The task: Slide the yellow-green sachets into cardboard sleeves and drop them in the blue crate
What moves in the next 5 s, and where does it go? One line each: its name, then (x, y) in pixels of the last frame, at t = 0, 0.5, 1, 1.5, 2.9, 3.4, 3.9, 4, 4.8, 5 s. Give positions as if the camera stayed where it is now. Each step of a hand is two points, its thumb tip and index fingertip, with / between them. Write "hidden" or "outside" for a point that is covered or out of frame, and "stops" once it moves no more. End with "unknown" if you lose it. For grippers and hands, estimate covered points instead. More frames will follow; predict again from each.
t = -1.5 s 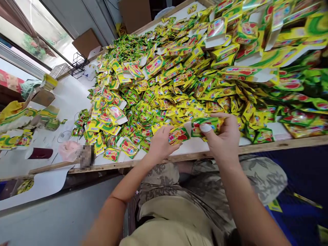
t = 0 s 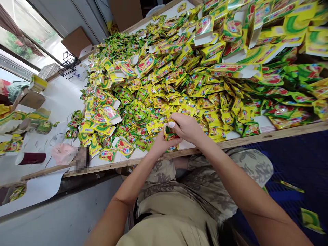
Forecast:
left hand: (183, 140)/(177, 136) (184, 138)/(180, 134) (180, 137)/(178, 132) (181, 141)/(178, 133) (181, 146)/(178, 138) (180, 142)/(176, 137) (183, 145)/(175, 142) (182, 145)/(174, 142) (180, 145)/(175, 140) (179, 147)/(174, 140)
right hand: (167, 122)/(172, 126) (174, 126)/(169, 127) (178, 129)/(172, 131) (180, 135)/(171, 136) (183, 134)/(180, 136) (180, 129)/(174, 134) (182, 129)/(177, 135) (181, 130)/(175, 134) (180, 126)/(173, 127) (179, 127)/(171, 128)

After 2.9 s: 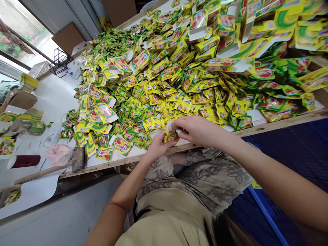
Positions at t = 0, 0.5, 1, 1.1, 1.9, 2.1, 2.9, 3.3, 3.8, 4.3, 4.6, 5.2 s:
left hand: (178, 143)/(175, 135) (176, 138)/(172, 134) (179, 141)/(172, 139) (178, 141)/(171, 138) (176, 141)/(172, 136) (176, 143)/(171, 137) (173, 137)/(173, 136) (174, 138)/(170, 132) (173, 140)/(168, 130) (173, 138)/(169, 129) (167, 126)/(171, 126) (164, 130)/(166, 127)
right hand: (179, 130)/(177, 132) (176, 125)/(170, 131) (178, 125)/(173, 131) (177, 126)/(171, 131) (176, 123)/(170, 124) (175, 123)/(167, 125) (174, 133)/(172, 136) (176, 127)/(169, 128) (168, 124)/(169, 117) (167, 127)/(169, 124) (167, 125)/(170, 123) (162, 128)/(165, 125)

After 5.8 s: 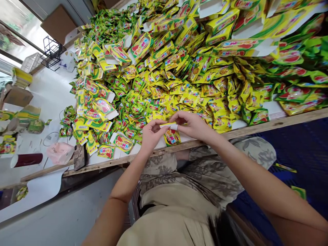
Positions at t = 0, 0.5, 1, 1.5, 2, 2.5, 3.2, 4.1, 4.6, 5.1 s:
yellow-green cardboard sleeve: (172, 135) (172, 136) (173, 134) (173, 135) (172, 135) (172, 136) (173, 132) (225, 156) (273, 178) (273, 178)
stack of yellow-green sachets: hidden hidden hidden hidden hidden hidden hidden hidden (156, 116) (172, 122)
left hand: (170, 128)/(167, 124) (171, 126)/(167, 124) (171, 126)/(169, 124) (171, 131)/(169, 125) (171, 129)/(166, 127) (172, 132)/(167, 133) (174, 125)/(168, 119) (151, 129)/(148, 124) (153, 111)/(152, 103) (163, 121)/(166, 121)

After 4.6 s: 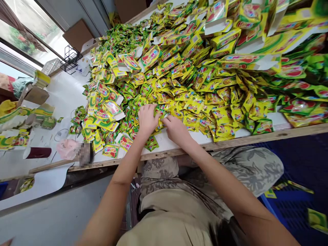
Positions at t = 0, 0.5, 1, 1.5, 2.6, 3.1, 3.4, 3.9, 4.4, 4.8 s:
yellow-green cardboard sleeve: (113, 110) (113, 110) (113, 110) (113, 110) (113, 110) (113, 110) (113, 110) (108, 109) (168, 132) (172, 138)
stack of yellow-green sachets: (161, 119) (176, 125) (179, 136) (179, 135) (179, 145) (177, 141) (183, 139) (185, 139) (188, 121) (184, 129)
left hand: (159, 114)/(158, 107) (167, 123)/(170, 124) (172, 143)/(177, 144) (173, 141)/(180, 142) (179, 144)/(169, 141) (179, 139)/(171, 139) (138, 119)/(132, 112) (108, 115)/(113, 103) (171, 138)/(167, 126) (175, 142)/(171, 130)
right hand: (170, 126)/(161, 120) (178, 120)/(177, 123) (179, 127)/(181, 134) unknown

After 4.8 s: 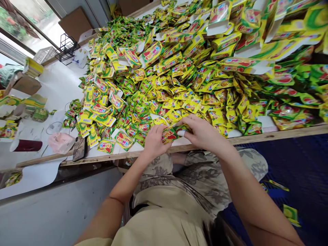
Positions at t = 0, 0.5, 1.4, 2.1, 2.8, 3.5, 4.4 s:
stack of yellow-green sachets: (181, 127) (177, 125) (168, 124) hidden hidden hidden hidden
left hand: (171, 140)/(168, 128) (179, 137)/(169, 128) (173, 135)/(167, 128) (172, 135)/(167, 129) (175, 137)/(169, 129) stops
right hand: (181, 130)/(177, 127) (182, 122)/(174, 120) (178, 123)/(167, 122) (177, 126)/(167, 128) (176, 124)/(170, 126) (172, 126)/(167, 127) (172, 130)/(166, 133)

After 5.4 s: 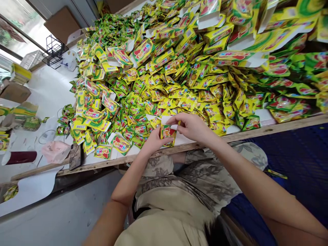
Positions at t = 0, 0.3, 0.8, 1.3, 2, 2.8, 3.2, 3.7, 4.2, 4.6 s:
yellow-green cardboard sleeve: (120, 143) (120, 143) (120, 143) (120, 143) (120, 143) (120, 143) (120, 143) (120, 143) (144, 136) (147, 131)
left hand: (177, 139)/(172, 130) (173, 138)/(169, 131) (164, 130)/(168, 124) (162, 131)/(159, 129) (167, 130)/(162, 128) (164, 133)/(161, 128) (162, 134)/(159, 133) (134, 135)/(126, 128) (152, 138)/(145, 128) (153, 131)/(146, 122)
right hand: (176, 125)/(168, 123) (171, 123)/(173, 122) (169, 131)/(170, 124) (166, 131)/(168, 130) (164, 131)/(168, 128) (168, 133)/(167, 130) (167, 134)/(165, 131) unknown

